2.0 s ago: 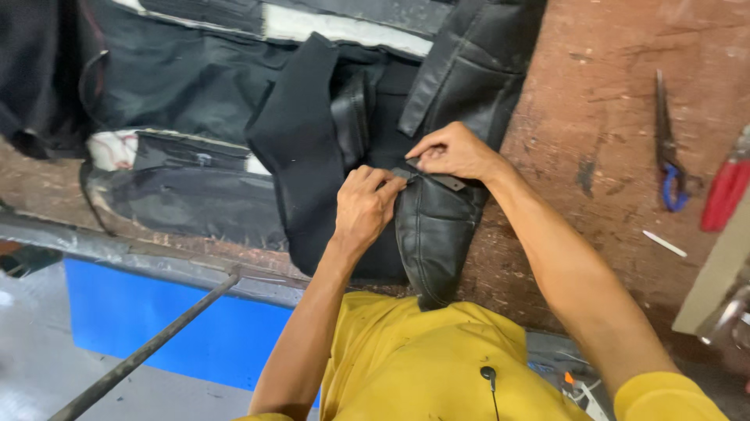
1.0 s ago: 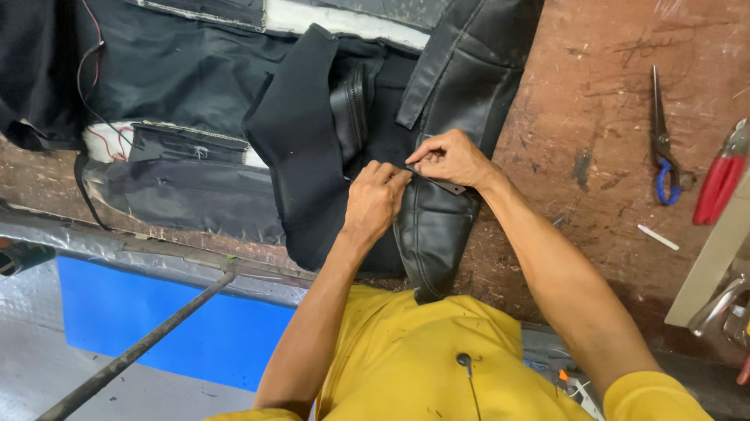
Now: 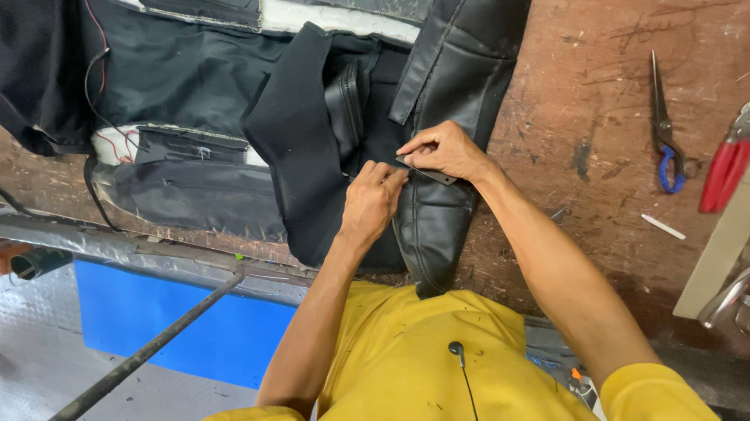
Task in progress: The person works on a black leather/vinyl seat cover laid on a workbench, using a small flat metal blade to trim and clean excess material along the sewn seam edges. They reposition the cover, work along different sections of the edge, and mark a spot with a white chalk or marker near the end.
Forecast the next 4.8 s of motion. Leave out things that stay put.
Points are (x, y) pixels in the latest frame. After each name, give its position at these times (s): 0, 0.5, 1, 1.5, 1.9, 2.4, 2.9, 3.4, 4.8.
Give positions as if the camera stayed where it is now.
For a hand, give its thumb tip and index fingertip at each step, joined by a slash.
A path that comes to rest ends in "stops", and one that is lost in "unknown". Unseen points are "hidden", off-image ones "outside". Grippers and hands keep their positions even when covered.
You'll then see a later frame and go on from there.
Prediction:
left hand: (402, 182)/(406, 172) (402, 181)/(403, 169) (399, 182)/(403, 170) (393, 194)/(394, 184) (395, 191)/(395, 181) (394, 191)/(396, 181) (390, 200)/(392, 189) (391, 203)/(392, 191) (397, 190)/(404, 179)
right hand: (409, 161)/(402, 153) (410, 153)/(404, 149) (414, 165)/(405, 161) (407, 160)/(400, 154) (408, 168)/(402, 163) (410, 171)/(403, 168) (405, 167)/(398, 161) (402, 174)/(396, 168) (420, 171)/(411, 167)

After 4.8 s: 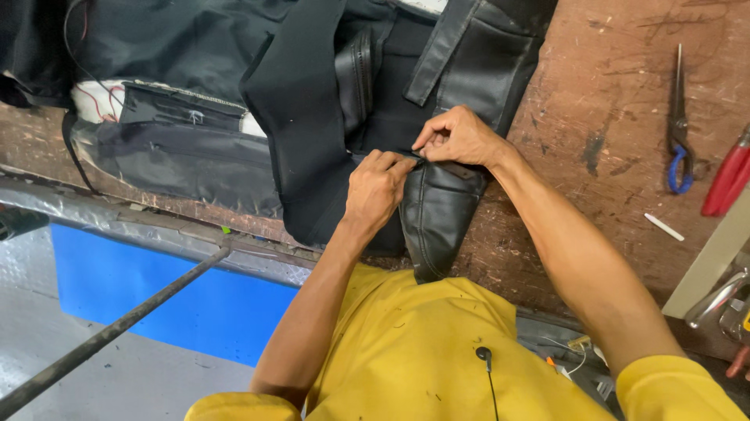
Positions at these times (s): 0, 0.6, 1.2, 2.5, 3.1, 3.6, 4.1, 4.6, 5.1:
black leather seat cover: (316, 75) (314, 80) (314, 84) (329, 93) (321, 83) (317, 81) (319, 89) (329, 85) (336, 101)
small flat metal blade: (445, 165) (440, 174) (442, 175) (563, 246) (550, 242) (552, 243) stops
left hand: (403, 171)/(412, 161) (396, 185)/(402, 174) (396, 188)/(404, 178) (398, 212)/(383, 208) (408, 219)/(400, 215) (405, 216)/(400, 210) (407, 218)/(401, 211) (408, 218)/(401, 212) (415, 218)/(408, 217)
right hand: (428, 153)/(419, 149) (422, 161)/(415, 155) (418, 164)/(411, 160) (562, 233)/(556, 221) (547, 226)/(547, 218) (549, 225)/(547, 219) stops

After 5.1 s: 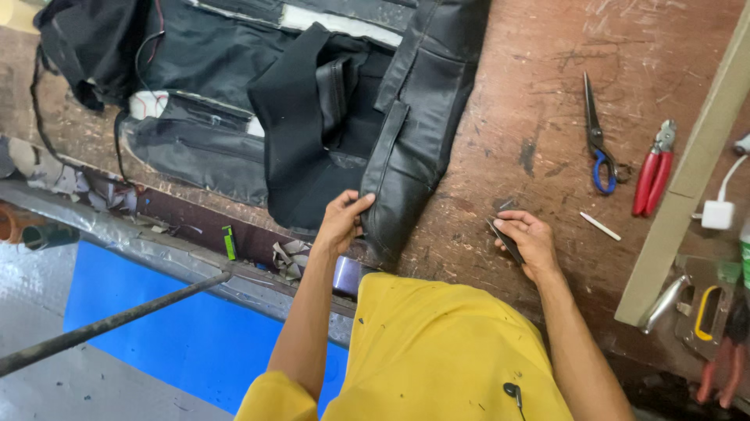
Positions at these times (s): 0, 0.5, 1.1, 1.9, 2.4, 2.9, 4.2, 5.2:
left hand: (371, 196)/(367, 197) (418, 144)/(412, 144) (346, 150)/(339, 146) (331, 157)/(338, 160) stops

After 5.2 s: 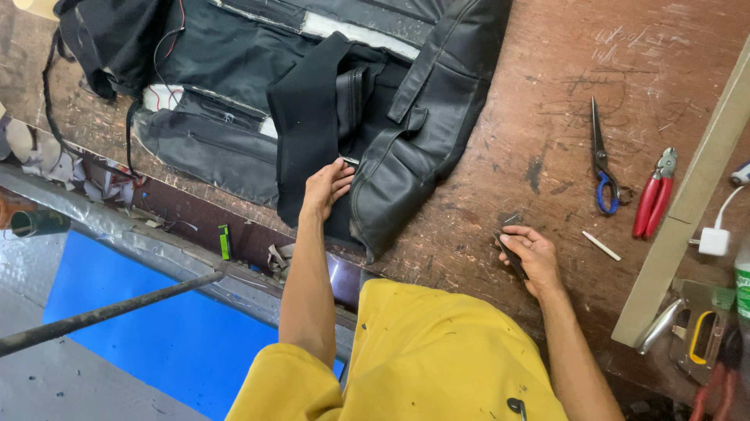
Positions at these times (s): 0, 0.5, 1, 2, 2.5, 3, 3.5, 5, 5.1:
black leather seat cover: (328, 91) (329, 92) (328, 91) (329, 91) (329, 90) (329, 89) (330, 92) (308, 88) (310, 89)
small flat metal blade: (512, 257) (511, 256) (512, 256) (512, 256) (513, 257) (512, 256) (509, 255) (390, 154) (389, 151)
left hand: (340, 158)/(347, 164) (339, 158)/(347, 164) (339, 158)/(347, 163) (339, 158)/(347, 163) (340, 158)/(347, 163) (350, 153)/(353, 160) (403, 139)/(391, 120) (363, 144)/(355, 118) (361, 146)/(354, 121)
right hand: (506, 238)/(505, 230) (507, 238)/(506, 230) (507, 238)/(506, 230) (507, 238)/(506, 230) (507, 238)/(506, 230) (507, 238)/(506, 230) (505, 238)/(505, 231) (386, 137)/(384, 131) (383, 134)/(381, 127)

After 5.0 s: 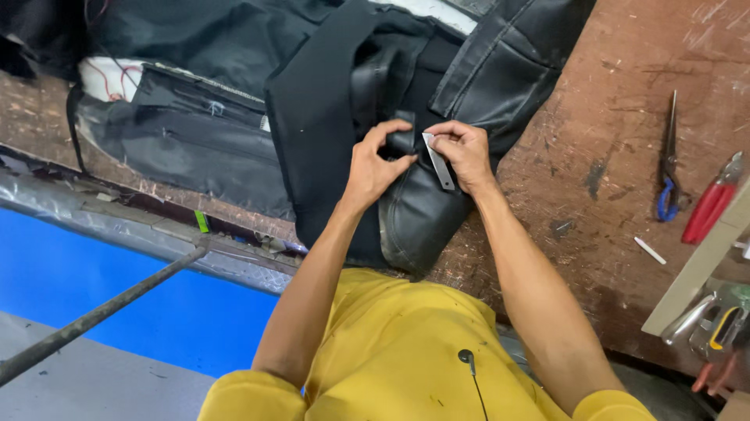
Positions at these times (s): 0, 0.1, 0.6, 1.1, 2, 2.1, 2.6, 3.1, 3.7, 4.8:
black leather seat cover: (340, 84) (340, 83) (338, 89) (341, 91) (338, 99) stops
small flat metal blade: (438, 161) (439, 160) (434, 163) (432, 163) (418, 163) (420, 164) (418, 163) (422, 167) (420, 164) (417, 164)
left hand: (412, 158)/(404, 126) (408, 157)/(400, 128) (404, 156)/(399, 141) (402, 158)/(396, 144) (389, 174)/(380, 160) (385, 172)/(375, 159) (388, 179)/(379, 166) (389, 169)/(381, 156) (382, 173)/(371, 160) (375, 179)/(366, 157)
right hand: (433, 141)/(429, 133) (432, 139)/(428, 130) (421, 146)/(418, 139) (418, 144)/(413, 137) (408, 146)/(403, 138) (406, 147)/(401, 139) (405, 146)/(400, 138) (405, 149)/(402, 145) (403, 146)/(400, 139) (402, 145)/(396, 139)

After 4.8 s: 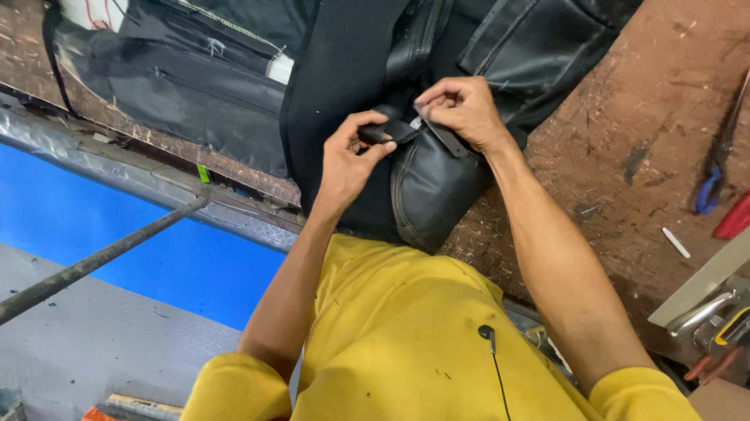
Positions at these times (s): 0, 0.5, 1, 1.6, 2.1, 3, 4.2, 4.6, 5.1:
black leather seat cover: (357, 53) (362, 52) (362, 56) (361, 58) (356, 59) (358, 58) (362, 59) (376, 66) (374, 106)
small flat metal blade: (441, 131) (444, 134) (442, 145) (436, 138) (434, 150) (427, 155) (525, 130) (527, 220) hidden
left hand: (392, 146)/(385, 119) (407, 144)/(414, 121) (399, 142)/(409, 130) (389, 152)/(393, 139) (387, 158)/(394, 143) (378, 167)/(381, 154) (432, 94)/(438, 54) (449, 100)/(456, 61) (492, 195)/(483, 153)
right hand: (425, 108)/(419, 100) (428, 112)/(423, 103) (422, 127)/(418, 122) (417, 118)/(413, 108) (412, 133)/(405, 128) (408, 141)/(402, 136) (529, 106)/(526, 94) (532, 200)/(532, 192) (467, 192)/(496, 185)

